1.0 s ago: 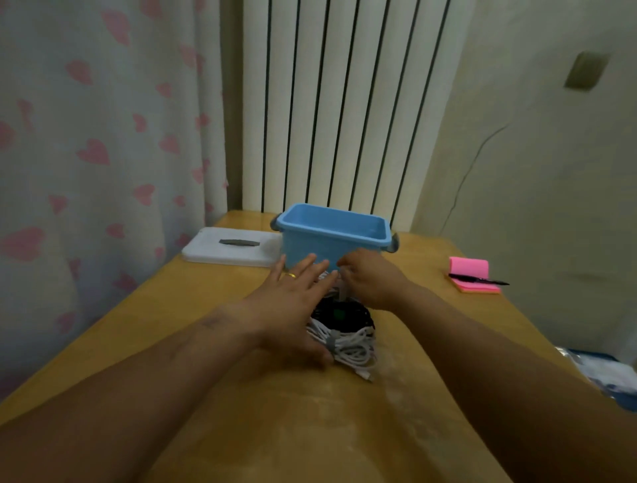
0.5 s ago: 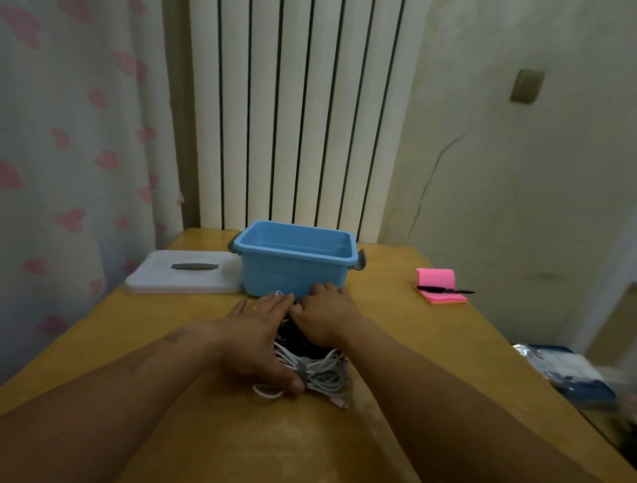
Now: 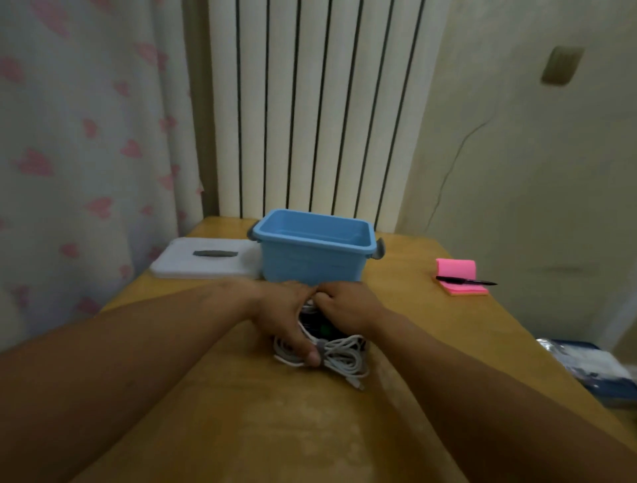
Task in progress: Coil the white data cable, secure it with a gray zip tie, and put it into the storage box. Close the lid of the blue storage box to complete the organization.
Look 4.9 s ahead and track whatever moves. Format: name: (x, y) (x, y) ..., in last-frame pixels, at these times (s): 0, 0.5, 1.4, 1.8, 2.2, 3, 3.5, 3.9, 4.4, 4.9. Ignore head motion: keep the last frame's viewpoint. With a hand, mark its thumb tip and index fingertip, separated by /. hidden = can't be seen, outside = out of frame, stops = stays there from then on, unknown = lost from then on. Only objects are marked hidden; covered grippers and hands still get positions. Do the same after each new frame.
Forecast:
bunch of coiled white and black cables: (324, 341) (319, 352) (328, 202) (320, 239) (315, 241) (307, 234) (307, 234) (307, 234) hidden hidden
white box lid with gray handle: (211, 257) (211, 257) (211, 257) (211, 257) (211, 257) (211, 257) (182, 260) (290, 196) (318, 228) (318, 229)
left hand: (319, 359)/(328, 304) (312, 371)/(321, 320) (322, 223)/(324, 194) (311, 258)/(307, 254) (308, 259)/(309, 248) (195, 274)/(195, 263) (136, 272)/(123, 277) (241, 193)/(235, 187) (269, 219)/(266, 223) (267, 225)/(246, 228)
right hand: (317, 294)/(315, 305) (317, 384)/(305, 321) (323, 226)/(325, 184) (327, 260)/(317, 248) (322, 253)/(317, 244) (211, 276)/(217, 265) (200, 260)/(222, 255) (339, 203)/(343, 191) (358, 232)/(359, 237) (371, 234)/(396, 240)

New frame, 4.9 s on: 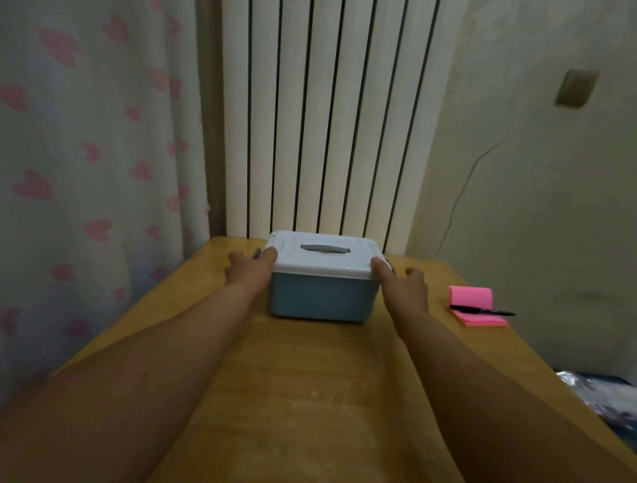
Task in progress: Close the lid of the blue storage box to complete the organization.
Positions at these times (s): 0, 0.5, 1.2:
left hand: (271, 249)/(250, 251) (271, 253)/(275, 262) (272, 253)/(269, 254)
right hand: (379, 261)/(406, 266) (377, 267)/(390, 270) (384, 267)/(393, 255)

